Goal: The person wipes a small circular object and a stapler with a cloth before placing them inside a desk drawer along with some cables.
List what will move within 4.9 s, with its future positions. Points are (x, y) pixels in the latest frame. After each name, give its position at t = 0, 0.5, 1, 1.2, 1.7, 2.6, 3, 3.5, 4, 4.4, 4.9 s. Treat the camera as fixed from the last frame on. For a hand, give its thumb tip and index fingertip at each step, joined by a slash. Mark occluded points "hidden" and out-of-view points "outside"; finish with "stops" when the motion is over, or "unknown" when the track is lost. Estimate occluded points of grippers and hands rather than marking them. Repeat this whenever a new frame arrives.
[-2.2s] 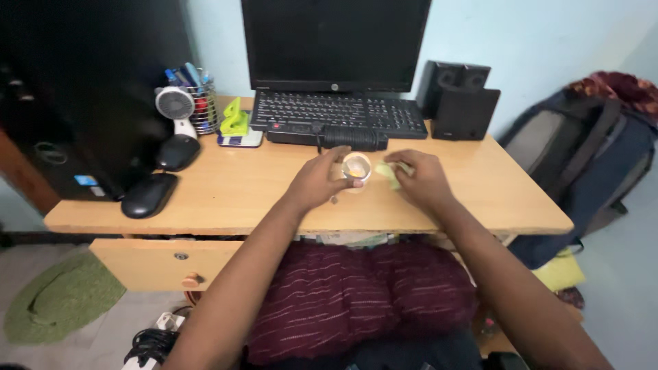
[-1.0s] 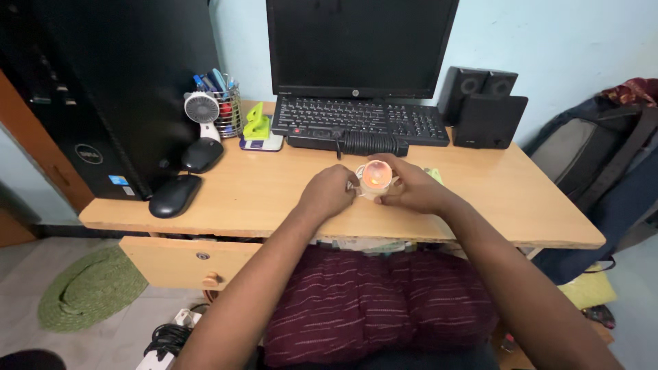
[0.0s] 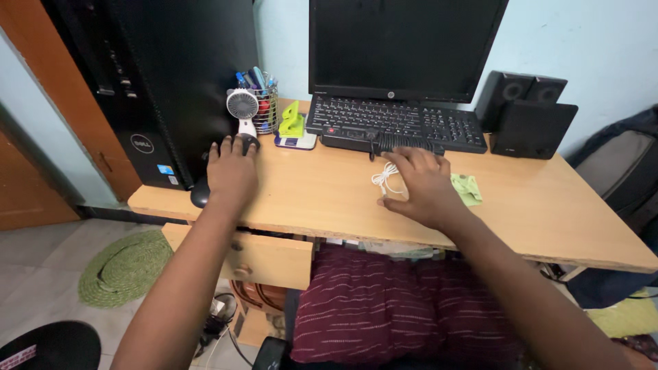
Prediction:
lime green hole punch: (292, 121) (292, 121) (292, 121) (292, 121) (291, 122) (310, 168) (306, 170) (342, 163) (350, 181) (344, 203) (393, 205)
flat blue and white case: (296, 142) (296, 142) (298, 139) (298, 139) (299, 140) (323, 189) (313, 190) (338, 183) (345, 199) (341, 226) (389, 231)
left hand: (248, 161)/(251, 142) (255, 158)/(257, 142) (309, 156)/(305, 149) (310, 158)/(306, 144) (311, 159)/(307, 143) (287, 184)/(309, 168) (299, 192)/(301, 142) (326, 196)/(332, 127) (325, 210)/(346, 150) (320, 249)/(337, 171) (366, 229)/(375, 164)
right hand: (382, 205)/(387, 156) (399, 190)/(406, 153) (418, 180)/(429, 150) (418, 180)/(431, 150) (416, 189)/(425, 157) (334, 215)/(340, 178) (297, 210)/(313, 153) (347, 208)/(341, 150) (348, 224)/(349, 168) (351, 259)/(346, 193) (401, 242)/(393, 190)

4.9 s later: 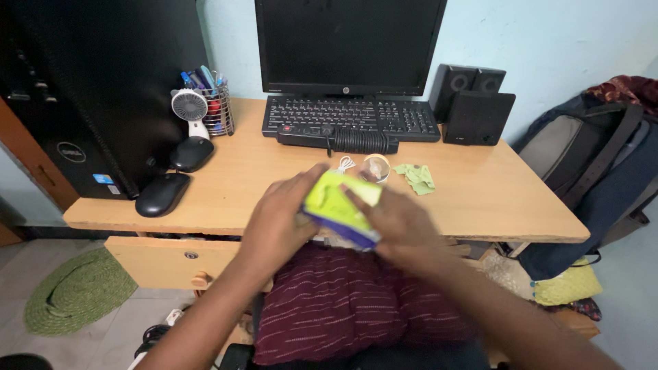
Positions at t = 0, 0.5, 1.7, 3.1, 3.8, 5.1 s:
lime green hole punch: (342, 200) (473, 148) (451, 147) stops
flat blue and white case: (340, 227) (474, 167) (446, 162) (448, 150) stops
black power strip with wrapped cord: (337, 140) (337, 140) (337, 140) (341, 136) (341, 130) (334, 96)
left hand: (320, 227)/(323, 161) (442, 169)/(448, 123) (423, 162)/(428, 131) (328, 147)/(281, 118) (331, 156)/(282, 111) (324, 114)/(274, 77)
right hand: (358, 237)/(344, 186) (482, 177)/(470, 133) (456, 167)/(459, 156) (382, 145)/(393, 136) (382, 151)/(400, 125) (380, 118)/(391, 101)

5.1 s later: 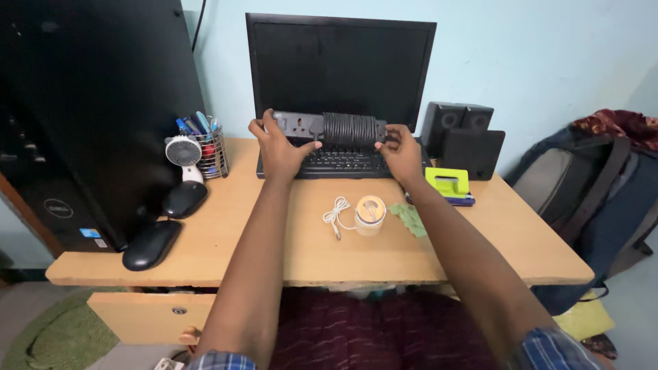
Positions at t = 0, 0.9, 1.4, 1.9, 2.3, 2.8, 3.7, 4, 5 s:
light green cloth: (409, 218) (409, 218) (409, 218) (409, 218) (407, 211) (372, 170) (339, 174) (336, 183) (335, 200)
left hand: (319, 145)/(268, 110) (313, 145)/(286, 114) (311, 149)/(284, 118) (326, 168)/(317, 154) (361, 227)/(354, 196) (352, 174)/(349, 156) (319, 169)/(320, 168) (308, 161)/(305, 168) (309, 192)/(303, 184)
right hand: (378, 146)/(388, 129) (366, 151)/(376, 121) (370, 156)/(376, 124) (377, 170)/(367, 162) (415, 207)/(415, 201) (387, 166)/(386, 157) (350, 156)/(348, 149) (348, 162)/(348, 154) (353, 174)/(341, 169)

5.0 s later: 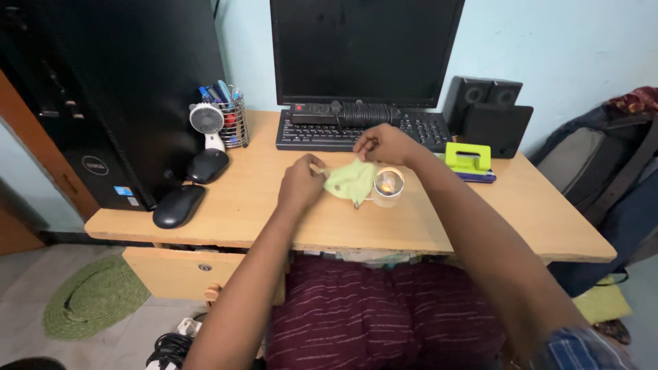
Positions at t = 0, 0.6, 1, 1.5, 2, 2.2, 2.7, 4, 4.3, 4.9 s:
small glass globe lamp with white USB cable: (388, 187) (388, 187) (388, 187) (388, 187) (386, 186) (384, 182) (314, 170) (274, 154) stops
light green cloth: (351, 181) (357, 186) (359, 185) (354, 189) (358, 187) (357, 184) (292, 170) (246, 153) stops
left hand: (326, 172)/(320, 165) (355, 191)/(345, 179) (358, 207)/(351, 194) (350, 195)/(348, 186) (358, 204)/(359, 181) (355, 200)/(356, 185) (289, 182)/(290, 171) (247, 174)/(250, 172) stops
right hand: (369, 156)/(357, 151) (358, 173)/(348, 169) (366, 169)/(357, 166) (369, 152)/(366, 151) (384, 208)/(386, 160) (382, 207)/(381, 157) (312, 190)/(309, 148) (283, 176)/(290, 144) (297, 185)/(297, 155) (326, 178)/(316, 168)

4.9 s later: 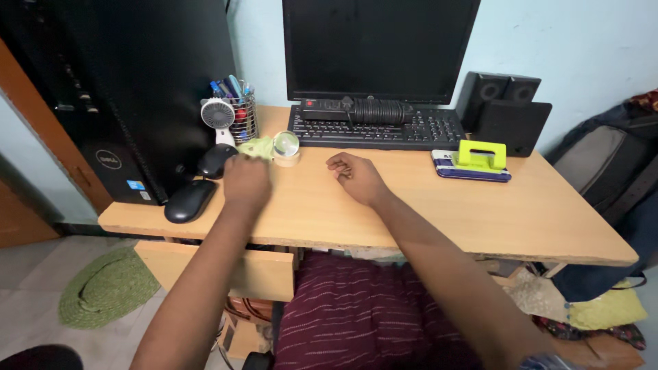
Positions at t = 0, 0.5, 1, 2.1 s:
lime green hole punch: (481, 155) (481, 155) (502, 156) (487, 154)
flat blue and white case: (470, 171) (470, 171) (454, 164) (478, 169)
left hand: (260, 170)/(262, 168) (267, 173)/(269, 172) (327, 177)/(337, 168) (464, 193)/(446, 159)
right hand: (339, 175)/(330, 165) (342, 175)/(330, 166) (447, 171)/(450, 139) (480, 181)/(515, 142)

